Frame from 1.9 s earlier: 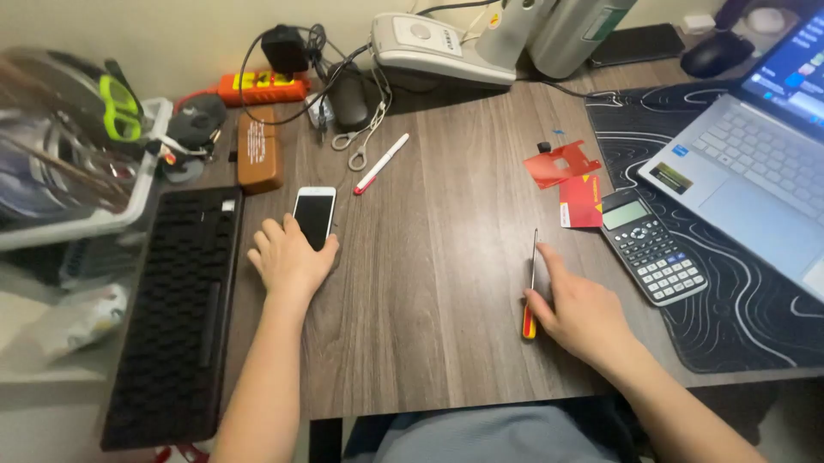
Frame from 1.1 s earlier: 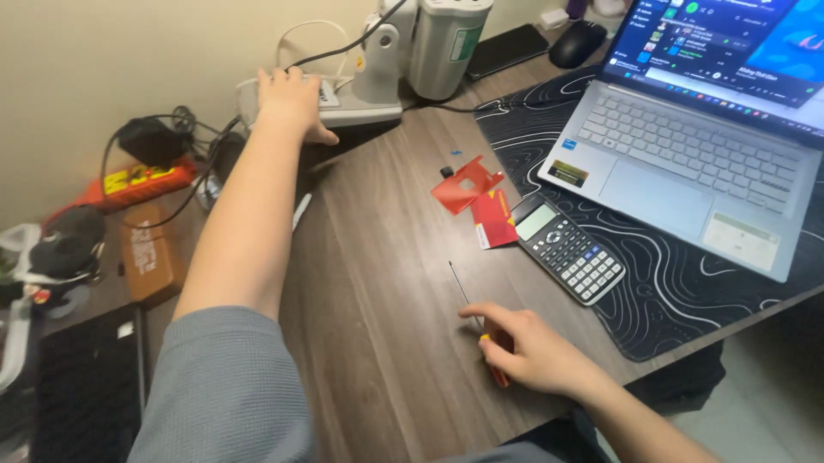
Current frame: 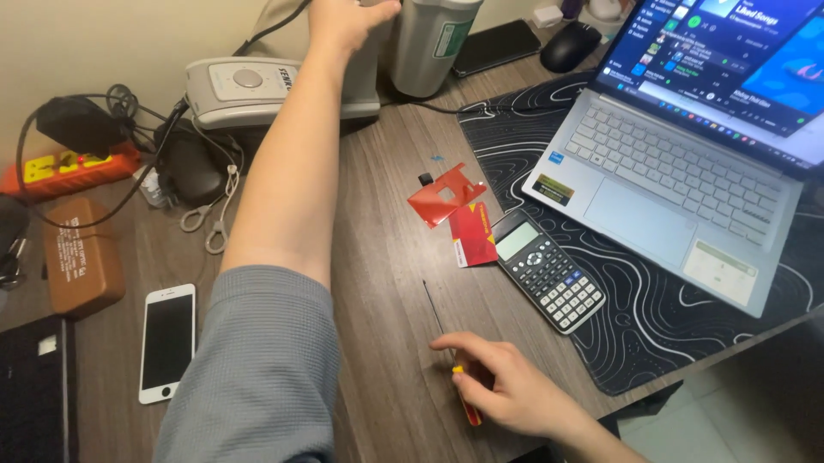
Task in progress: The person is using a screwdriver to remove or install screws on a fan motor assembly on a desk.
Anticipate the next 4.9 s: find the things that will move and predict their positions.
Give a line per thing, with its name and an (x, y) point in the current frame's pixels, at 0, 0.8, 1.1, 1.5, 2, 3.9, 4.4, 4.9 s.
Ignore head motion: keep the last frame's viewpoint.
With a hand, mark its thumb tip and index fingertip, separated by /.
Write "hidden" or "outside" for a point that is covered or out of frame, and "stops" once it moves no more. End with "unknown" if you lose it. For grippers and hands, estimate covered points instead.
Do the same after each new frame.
grey fan motor assembly with base: (354, 64) (376, 95) (367, 231) (367, 304) (340, 349) (344, 359) (339, 382) (327, 403)
yellow and red screwdriver: (456, 367) (566, 328) (576, 310) (531, 335) (517, 369) (788, 451) (750, 451) (700, 451)
left hand: (399, 6)/outside (360, 101)/(358, 56) (335, 245)/(355, 197) (335, 309)/(361, 258) (325, 349)/(354, 299) outside/(376, 350) outside/(366, 344) (329, 409)/(366, 331)
right hand: (459, 376)/(433, 351) (562, 335)/(561, 319) (581, 309)/(578, 300) (536, 351)/(539, 337) (518, 388)/(525, 373) (780, 371)/(756, 388) unknown

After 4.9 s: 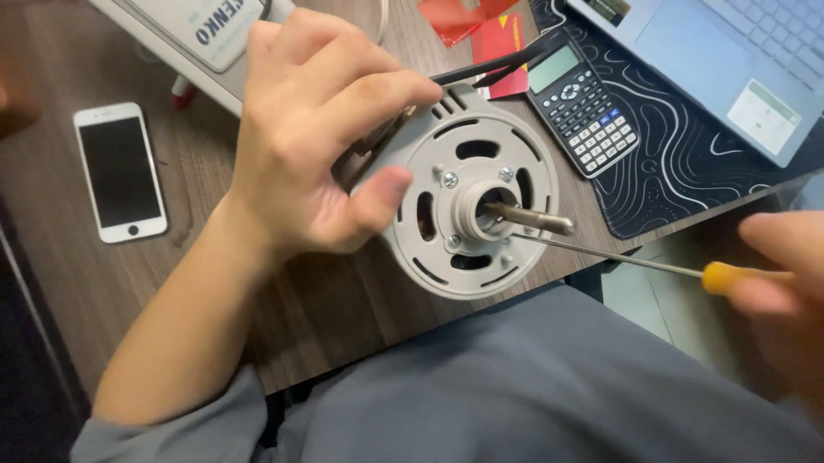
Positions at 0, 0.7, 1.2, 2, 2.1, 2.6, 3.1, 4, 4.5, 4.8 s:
grey fan motor assembly with base: (418, 148) (418, 156) (415, 151) (419, 145) (419, 148) (416, 152) (417, 151) (406, 154) stops
yellow and red screwdriver: (711, 277) (698, 240) (633, 319) (621, 273) (617, 282) (632, 307) (603, 274) (607, 275) (586, 308) (569, 247)
small silver screw: hidden (527, 260) (527, 260) (532, 254) (531, 258) (529, 266) (522, 251) (512, 253) (511, 268) (505, 232)
left hand: (404, 173)/(430, 97) (381, 144)/(436, 107) (377, 146)/(433, 110) (385, 154)/(429, 123) (384, 156)/(430, 123) (380, 157)/(432, 124) (382, 161)/(430, 121) (369, 159)/(425, 120) (366, 174)/(425, 120) (361, 180)/(424, 120)
right hand: (737, 288)/(740, 229) (727, 280)/(693, 241) outside outside outside outside outside outside outside (709, 222)/(738, 212)

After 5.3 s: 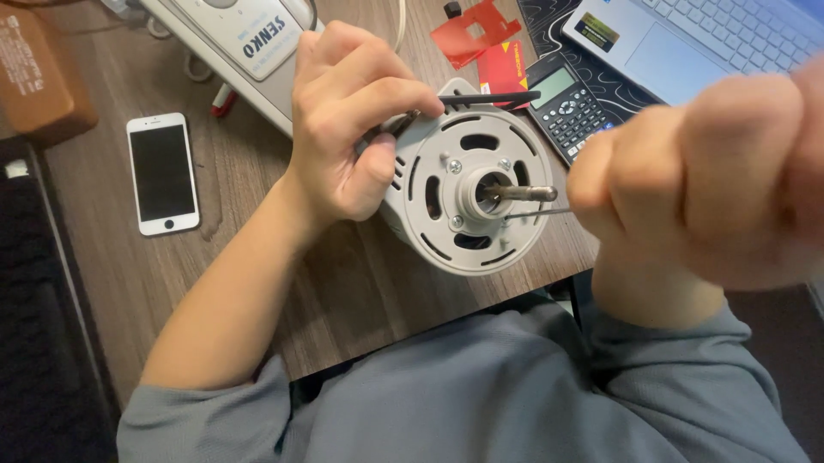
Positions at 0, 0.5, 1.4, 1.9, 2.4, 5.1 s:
grey fan motor assembly with base: (417, 135) (418, 137) (415, 141) (425, 135) (437, 133) (421, 137)
yellow and red screwdriver: (560, 211) (559, 220) (557, 234) (580, 223) outside (650, 232)
small silver screw: (506, 216) (507, 220) (503, 231) hidden hidden (519, 228)
left hand: (386, 135)/(433, 112) (384, 145)/(433, 114) (384, 145)/(432, 116) (395, 130)/(439, 114) (417, 134)/(440, 112) (387, 127)/(435, 118)
right hand: outside/(782, 228) (806, 262)/(793, 266) (752, 272)/(742, 277) outside/(813, 240) unknown

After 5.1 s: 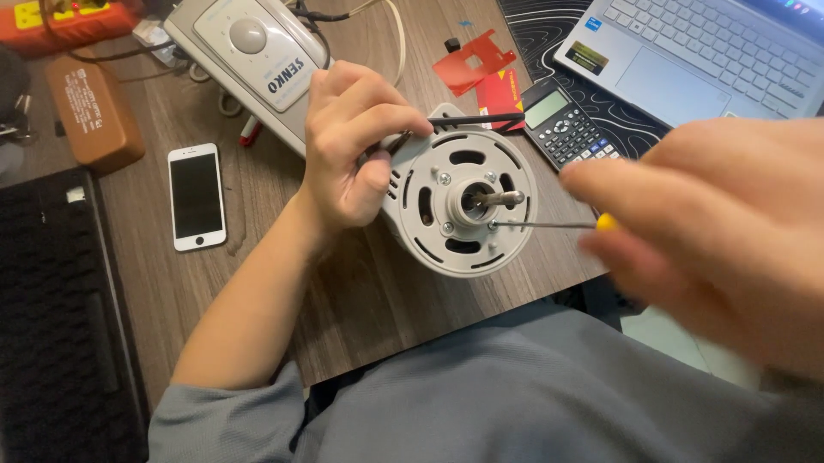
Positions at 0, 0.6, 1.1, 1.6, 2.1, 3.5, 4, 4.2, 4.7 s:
yellow and red screwdriver: (601, 224) (604, 220) hidden hidden hidden hidden hidden (552, 239) hidden
right hand: (596, 242)/(577, 167) (626, 238)/(614, 203) (551, 234)/(544, 212) (500, 225)/(517, 227) (497, 221)/(517, 227) (499, 226)/(501, 222) (501, 229)/(506, 225) (507, 231)/(513, 233) (514, 157)/(515, 158)

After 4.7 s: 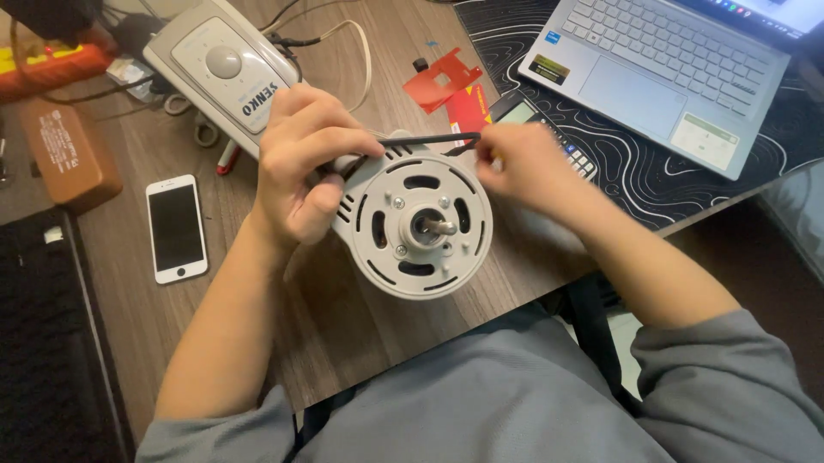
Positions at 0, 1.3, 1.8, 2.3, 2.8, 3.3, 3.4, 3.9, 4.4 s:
grey fan motor assembly with base: (368, 172) (315, 169) (332, 165) (310, 167) (306, 172) (316, 176) (310, 178) stops
yellow and red screwdriver: hidden hidden hidden (415, 168) (389, 193) (307, 222) (298, 228) (314, 183) (303, 163)
small silver screw: (444, 202) (444, 202) (444, 202) (444, 202) (444, 202) (335, 222) (327, 225) (305, 229) (299, 229)
left hand: (331, 179)/(376, 156) (317, 118)/(337, 110) (268, 100)/(300, 70) (228, 126)/(265, 86) (286, 137)/(340, 106) (297, 139)/(353, 127) (296, 143)/(351, 132) (295, 141)/(346, 133) (293, 142)/(345, 137)

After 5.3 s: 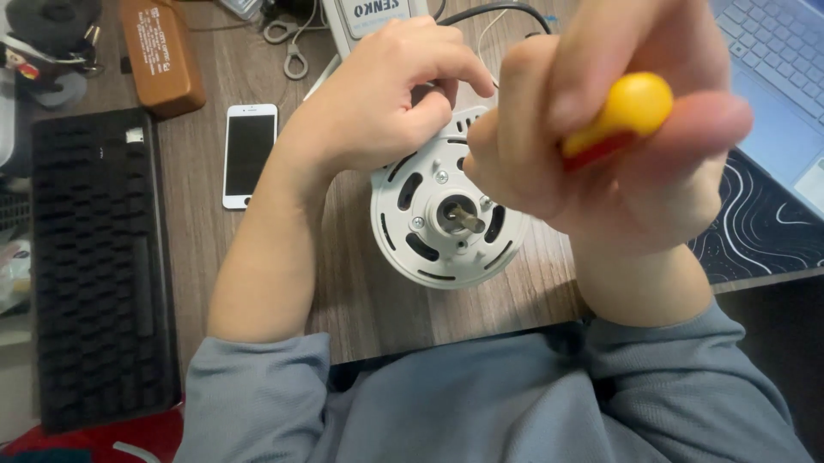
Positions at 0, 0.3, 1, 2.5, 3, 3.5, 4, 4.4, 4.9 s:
yellow and red screwdriver: (608, 126) (630, 113) (632, 133) (547, 202) (548, 166) (725, 20) (494, 163) (447, 177) (409, 203)
small silver screw: (485, 202) (490, 206) (502, 216) (499, 213) (521, 197) (544, 180) hidden hidden hidden
right hand: (731, 104)/(564, 128) (742, 130)/(587, 92) (763, 113)/(607, 77) (506, 207)/(516, 205) (554, 179)/(568, 178) (693, 30)/(677, 57) (517, 150)/(653, 134) (639, 65)/(590, 134) (594, 147)/(531, 183)

